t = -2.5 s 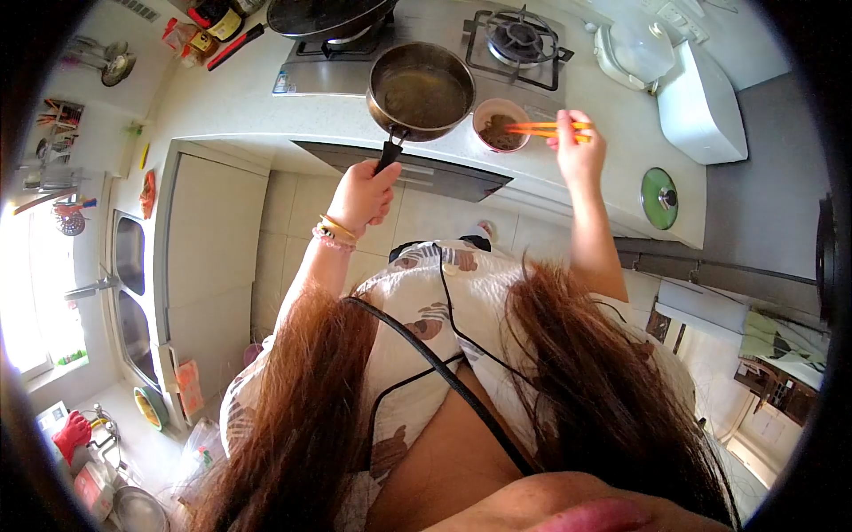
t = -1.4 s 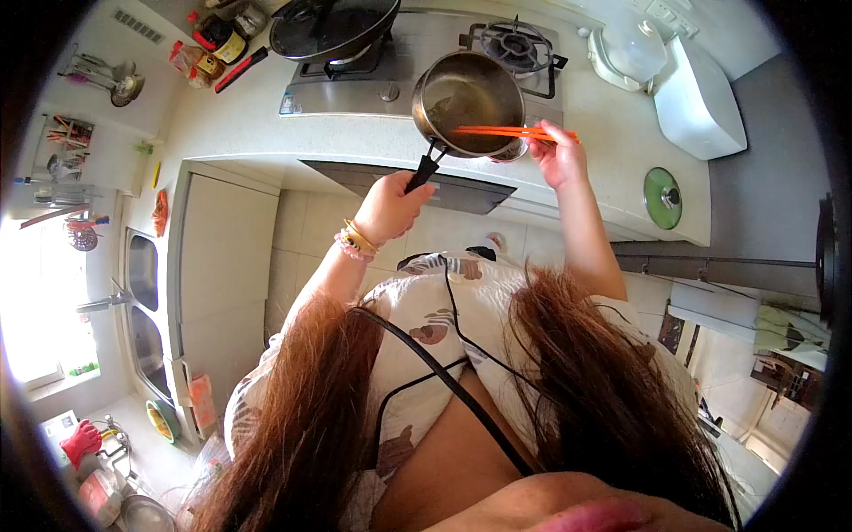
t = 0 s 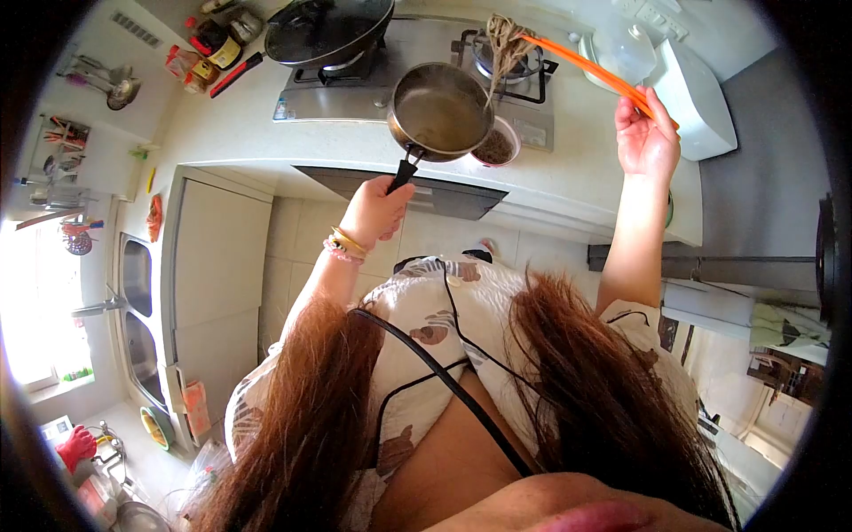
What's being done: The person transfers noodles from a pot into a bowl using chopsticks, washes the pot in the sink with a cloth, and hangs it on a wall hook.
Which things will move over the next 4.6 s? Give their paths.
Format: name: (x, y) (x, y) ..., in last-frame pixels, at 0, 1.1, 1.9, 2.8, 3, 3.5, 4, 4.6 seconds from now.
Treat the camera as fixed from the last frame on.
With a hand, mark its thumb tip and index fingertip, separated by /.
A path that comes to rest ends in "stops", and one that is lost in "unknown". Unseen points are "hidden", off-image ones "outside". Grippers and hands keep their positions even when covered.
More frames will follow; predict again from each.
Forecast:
steel saucepan with black handle: (441, 113) (438, 111) (443, 110) (422, 116) (420, 116) (432, 114) stops
pair of orange chopsticks: (599, 74) (513, 107) (502, 115) (574, 115) (558, 136) (505, 121) (492, 123) (513, 131)
brown noodles: (505, 48) (494, 142) (424, 114) (495, 108) (492, 145) stops
right hand: (652, 94)/(640, 92) (529, 85)/(521, 93) (544, 111)/(533, 115) (607, 114)/(597, 116) (572, 119)/(565, 120) (517, 105)/(510, 104) (533, 118)/(525, 119) (530, 120)/(523, 120)

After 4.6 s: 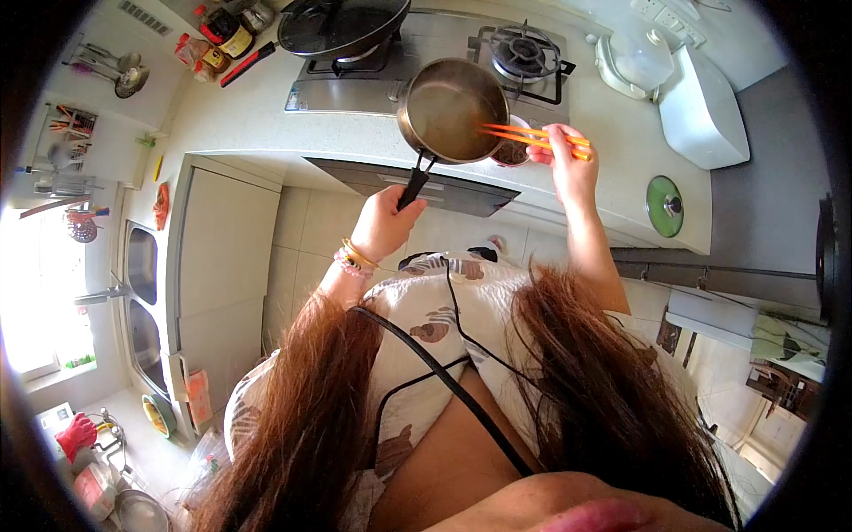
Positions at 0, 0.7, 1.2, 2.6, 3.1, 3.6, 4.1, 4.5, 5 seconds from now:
steel saucepan with black handle: (453, 112) (454, 115) (441, 115) (454, 119) (441, 127) (423, 131) (425, 146) (416, 141) (358, 130)
pair of orange chopsticks: (534, 137) (499, 131) (589, 119) (505, 123) (584, 117) (499, 143) (486, 144) (568, 157) (516, 137)
left hand: (422, 204)/(410, 212) (422, 206)/(410, 216) (417, 203)/(407, 215) (420, 211)/(408, 220) (412, 216)/(404, 227) (394, 231)/(384, 241) (392, 240)/(386, 248) (388, 230)/(381, 242) (355, 209)/(367, 225)
right hand: (552, 127)/(544, 125) (552, 133)/(541, 134) (640, 138)/(629, 133) (562, 120)/(552, 126) (638, 126)/(622, 125) (530, 124)/(516, 123) (538, 137)/(528, 137) (609, 151)/(599, 149) (529, 170)/(520, 158)

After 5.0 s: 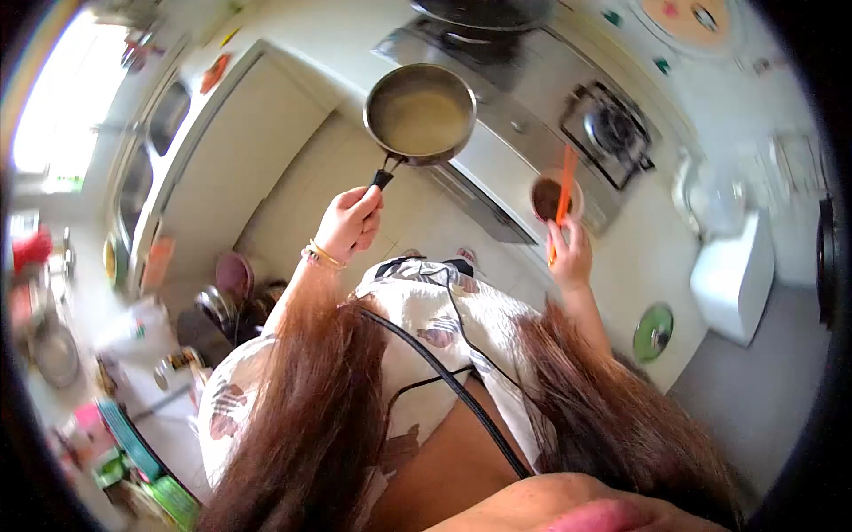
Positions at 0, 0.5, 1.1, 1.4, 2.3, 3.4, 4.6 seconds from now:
steel saucepan with black handle: (419, 116) (309, 95) (145, 123) (153, 116) (151, 114) (145, 119) (154, 122)
pair of orange chopsticks: (562, 202) (602, 181) hidden hidden hidden hidden hidden
orange dishcloth: (214, 73) (214, 73) (214, 73) (214, 73) (214, 73) (176, 65) (141, 129)
left hand: (375, 188)/(378, 207) (309, 159)/(319, 167) (160, 144)/(162, 146) (166, 133)/(165, 139) (157, 141)/(157, 143) (154, 136)/(155, 136) (165, 140)/(169, 148)
right hand: (555, 238)/(553, 223) (603, 192)/(603, 180) (295, 99)/(290, 98) (238, 58)/(235, 59) (177, 66)/(170, 65) (208, 63)/(209, 58) (172, 129)/(174, 131)

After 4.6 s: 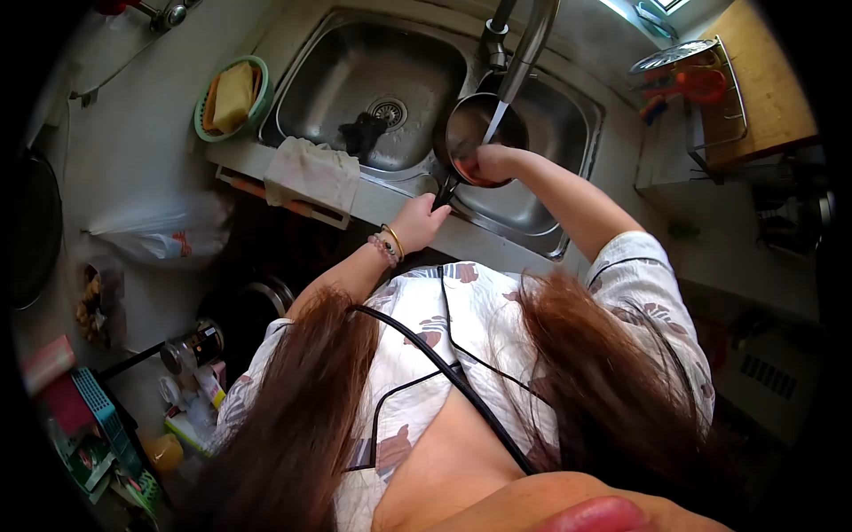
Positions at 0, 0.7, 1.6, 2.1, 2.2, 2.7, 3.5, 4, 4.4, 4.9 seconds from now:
steel saucepan with black handle: (481, 140) (493, 143) (489, 144) (496, 137) (497, 140) (466, 104) (402, 97) (354, 84) (320, 60) (291, 24)
orange dishcloth: (467, 165) (511, 114) (480, 158) (546, 121) (568, 137) (581, 179) (474, 158) (474, 146) (483, 146) (462, 143)
left hand: (449, 209)/(434, 215) (469, 212)/(457, 216) (455, 190)/(442, 198) (480, 189)/(483, 188) (484, 193)/(481, 191) (439, 186)/(431, 175) (371, 177)/(366, 173) (342, 163)/(335, 171) (321, 113)/(314, 128) (284, 40)/(299, 54)
right hand: (469, 170)/(465, 167) (505, 107)/(507, 102) (484, 166)/(485, 165) (565, 114)/(560, 107) (589, 128)/(580, 120) (601, 173)/(584, 161) (477, 136)/(472, 133) (480, 124)/(482, 110) (485, 130)/(482, 118) (469, 108)/(463, 112)

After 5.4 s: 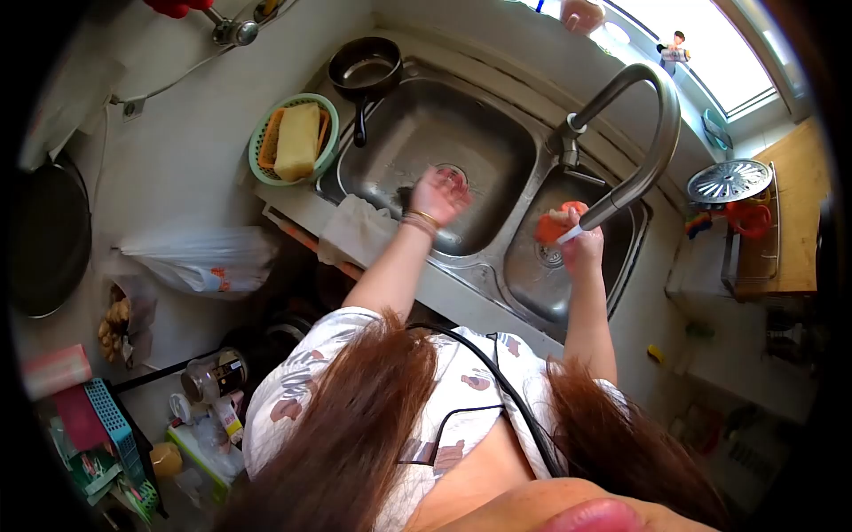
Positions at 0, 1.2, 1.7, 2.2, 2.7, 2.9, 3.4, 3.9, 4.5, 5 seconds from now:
steel saucepan with black handle: (365, 69) (365, 69) (365, 69) (365, 69) (365, 69) (365, 69) (365, 69) (365, 69) (364, 69) (406, 70)
orange dishcloth: (559, 223) (559, 252) (543, 261) (583, 259) (581, 263) (586, 274) (577, 280) (569, 284) (592, 283) (588, 304)
left hand: (431, 166)/(451, 171) (561, 245)/(554, 236) (571, 242)/(567, 233) (572, 284)/(583, 266) (594, 282)/(590, 274) (593, 308)/(593, 295) (565, 287)/(565, 272) (562, 283)/(560, 269) (374, 115)/(360, 107) (376, 127)/(380, 136)
right hand: (572, 210)/(569, 205) (580, 225)/(581, 224) (567, 237)/(563, 223) (599, 260)/(600, 240) (605, 304)/(603, 283) (598, 295)/(594, 272) (567, 294)/(567, 287) (559, 299)/(562, 281) (597, 274)/(590, 268) (618, 302)/(595, 281)

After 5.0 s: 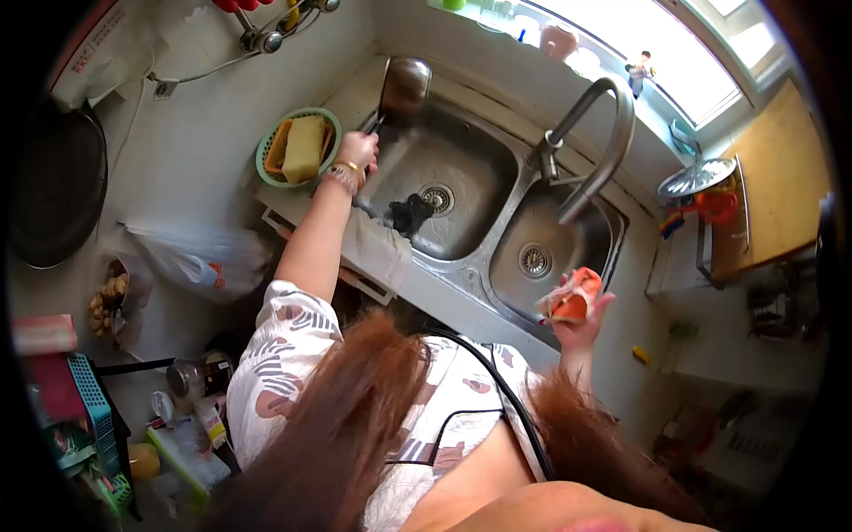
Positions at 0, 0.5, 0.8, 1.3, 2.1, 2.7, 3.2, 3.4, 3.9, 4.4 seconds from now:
steel saucepan with black handle: (405, 90) (506, 227) (560, 271) (604, 310) (613, 286) (619, 329) (603, 305) (591, 281) (572, 254) (583, 270)
orange dishcloth: (571, 297) (614, 313) (658, 350) (635, 276) (670, 322) (682, 354) (673, 346) (676, 347) (599, 311) (616, 348)
left hand: (378, 135)/(381, 144) (470, 285)/(479, 297) (520, 328)/(520, 341) (554, 363)/(544, 363) (549, 334)/(542, 328) (554, 365)/(545, 359) (552, 342)/(550, 356) (542, 345)/(540, 347) (505, 306)/(498, 299) (515, 322)/(512, 312)
right hand: (600, 292)/(577, 275) (635, 315)/(619, 305) (667, 354)/(666, 342) (643, 287)/(634, 274) (676, 355)/(669, 314) (692, 371)/(698, 352) (699, 370)/(700, 341) (698, 359)/(697, 333) (598, 308)/(614, 291) (611, 352)/(622, 337)

